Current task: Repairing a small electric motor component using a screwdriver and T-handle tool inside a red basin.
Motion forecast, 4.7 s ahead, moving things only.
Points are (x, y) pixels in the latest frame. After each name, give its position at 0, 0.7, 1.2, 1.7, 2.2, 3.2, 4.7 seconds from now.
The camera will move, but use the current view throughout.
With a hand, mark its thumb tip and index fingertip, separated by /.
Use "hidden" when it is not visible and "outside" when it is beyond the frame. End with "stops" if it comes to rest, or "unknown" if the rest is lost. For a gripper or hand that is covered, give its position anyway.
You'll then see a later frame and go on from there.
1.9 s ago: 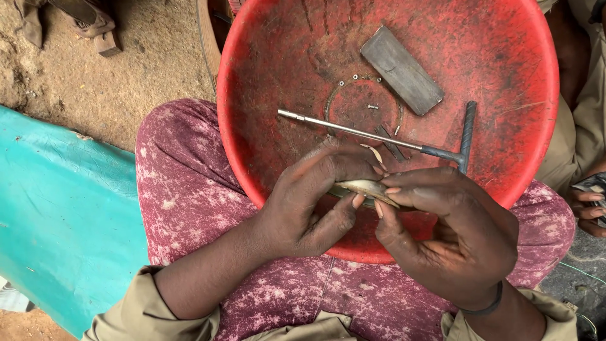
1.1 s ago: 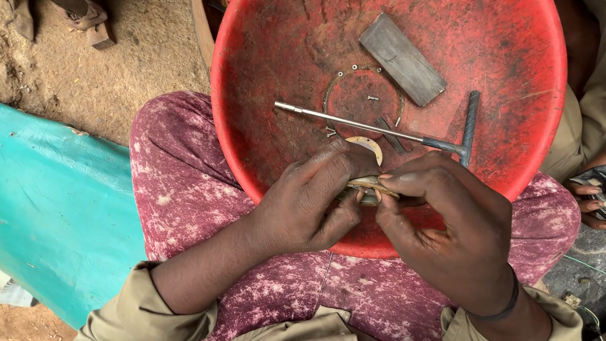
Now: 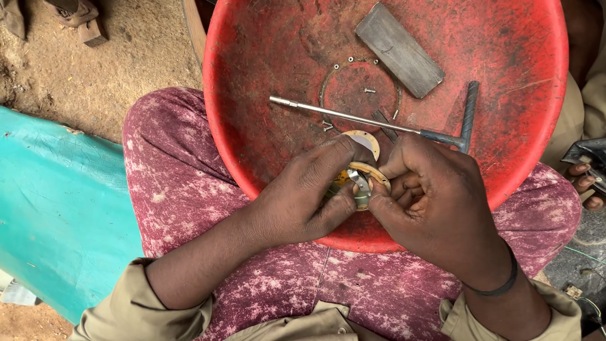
round metal motor housing with orange insert: (361, 183) (361, 186) (363, 206) (362, 193) (350, 169) (368, 143) (356, 147)
left hand: (356, 196)/(368, 155) (363, 202)/(371, 162) (363, 215)/(372, 183) (358, 205)/(367, 181) (348, 173)/(354, 145) (345, 154)/(354, 99) (338, 183)/(335, 114)
right hand: (367, 190)/(388, 183) (368, 190)/(391, 185) (376, 209)/(394, 199) (377, 203)/(393, 190) (385, 184)/(378, 149) (400, 123)/(385, 114) (370, 152)/(371, 136)

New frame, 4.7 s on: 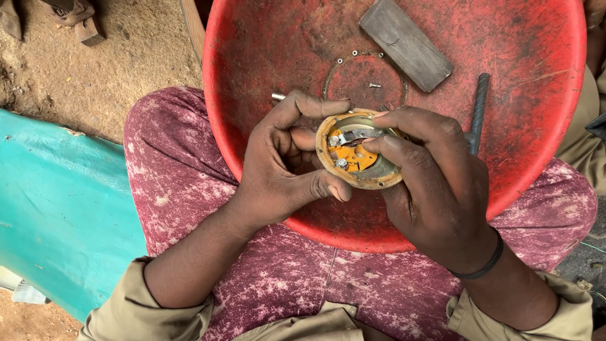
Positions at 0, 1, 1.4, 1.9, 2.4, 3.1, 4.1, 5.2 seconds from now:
round metal motor housing with orange insert: (361, 149) (357, 153) (358, 162) (365, 171) (367, 175) (363, 168) (286, 104) (282, 85)
left hand: (343, 187)/(338, 113) (341, 201)/(335, 120) (341, 221)/(332, 145) (347, 229)/(342, 153) (354, 237)/(349, 161) (347, 227)/(344, 154) (275, 100)/(282, 58) (271, 66)/(282, 50)
right hand: (375, 153)/(376, 138) (377, 160)/(375, 144) (374, 165)/(377, 151) (355, 192)/(377, 165) (355, 196)/(383, 167) (367, 176)/(380, 160) (404, 139)/(397, 116) outside

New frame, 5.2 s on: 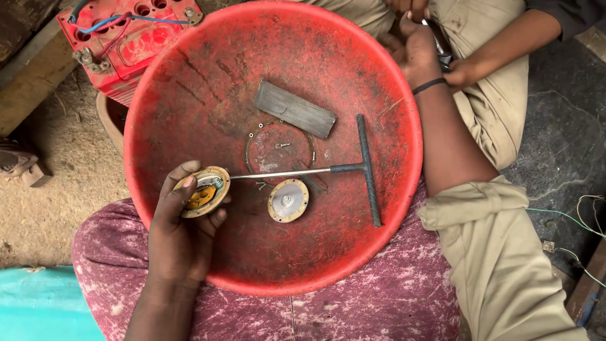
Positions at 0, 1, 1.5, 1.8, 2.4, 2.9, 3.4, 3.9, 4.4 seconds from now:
round metal motor housing with orange insert: (202, 192) (198, 195) (203, 191) (201, 194) (208, 191) (215, 196) (223, 197) stops
red-handled screwdriver: hidden (454, 127) (297, 322) (292, 322) (333, 280) (303, 280) (317, 262) (315, 263) (311, 255)
left hand: (187, 183)/(195, 166) (135, 185)/(192, 159) (144, 191)/(187, 161) (141, 192)/(187, 164) (152, 185)/(204, 167) (162, 185)/(206, 171) (203, 181)/(216, 171) (199, 181)/(218, 173) (193, 179)/(219, 173)
right hand: (401, 15)/(401, 14) (510, 116)/(480, 105) (283, 286)/(279, 241) outside/(272, 334) (349, 296)/(333, 266) (283, 282)/(277, 241) (294, 247)/(286, 234) (286, 249)/(281, 239) (290, 244)/(282, 236)

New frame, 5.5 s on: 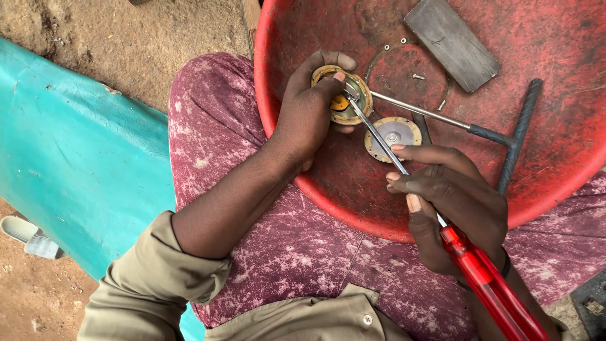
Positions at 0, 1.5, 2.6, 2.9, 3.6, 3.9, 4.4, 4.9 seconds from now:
round metal motor housing with orange insert: (343, 95) (347, 91) (356, 89) (350, 89) (352, 97) (361, 94) stops
red-handled screwdriver: (440, 220) (473, 195) (464, 196) (459, 209) (468, 211) (491, 213) (519, 173) (516, 190)
left hand: (338, 74)/(352, 65) (345, 66)/(351, 61) (343, 61)/(355, 61) (338, 64)/(354, 57) (341, 79)/(359, 66) (355, 80)/(370, 69) (336, 62)/(358, 60) (340, 58)/(362, 60)
right hand: (409, 189)/(399, 182) (449, 181)/(431, 175) (441, 180)/(427, 175) (427, 186)/(411, 186) (439, 201)/(426, 196) (444, 194)/(436, 182) (577, 191)/(513, 168) (570, 222)/(503, 184)

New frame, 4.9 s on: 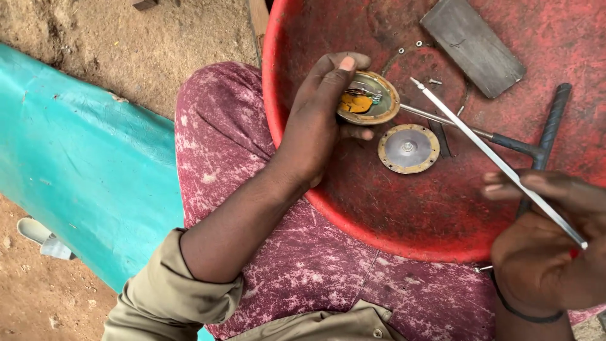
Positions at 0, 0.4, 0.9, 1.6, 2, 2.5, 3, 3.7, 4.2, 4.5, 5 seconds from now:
round metal motor housing with orange insert: (365, 98) (361, 95) (363, 94) (344, 84) (355, 91) (356, 99) (357, 90) (350, 95) (353, 96) (355, 95) (350, 82)
red-handled screwdriver: (540, 201) (499, 222) (483, 220) (421, 221) (436, 226) (438, 221) (420, 243) (512, 246) (427, 211) (357, 213) (367, 202)
left hand: (343, 62)/(366, 62) (350, 70)/(361, 60) (350, 76)/(356, 57) (350, 75)/(345, 51) (355, 78)/(357, 59) (355, 84)/(358, 70) (354, 78)/(360, 59) (339, 61)/(347, 61) (342, 54)/(352, 63) (355, 81)/(352, 61) (358, 63)/(367, 52)
right hand: (603, 240)/(524, 192) (533, 231)/(473, 190) (513, 212)/(455, 172) (399, 214)/(387, 226) (389, 221)/(412, 237) (378, 213)/(407, 227) (363, 243)/(403, 250) (481, 289)/(488, 275) (375, 197)/(390, 203) (362, 242)/(347, 213) (546, 149)/(534, 153)

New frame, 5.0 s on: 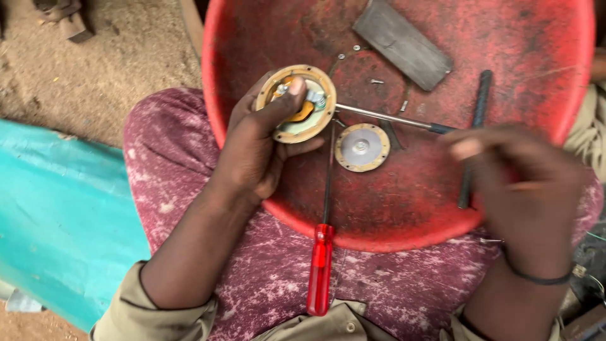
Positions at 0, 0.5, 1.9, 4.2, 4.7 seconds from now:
round metal motor housing with orange insert: (296, 103) (298, 98) (280, 88) (254, 130) (250, 128)
red-handled screwdriver: (327, 216) (327, 216) (405, 186) hidden hidden
left hand: (299, 86)/(308, 75) (300, 83)/(299, 62) (269, 64)/(291, 57) (267, 159)/(309, 83) (261, 153)/(305, 79)
right hand: (472, 143)/(464, 147) (489, 136)/(468, 128) (422, 218)/(432, 194) unknown

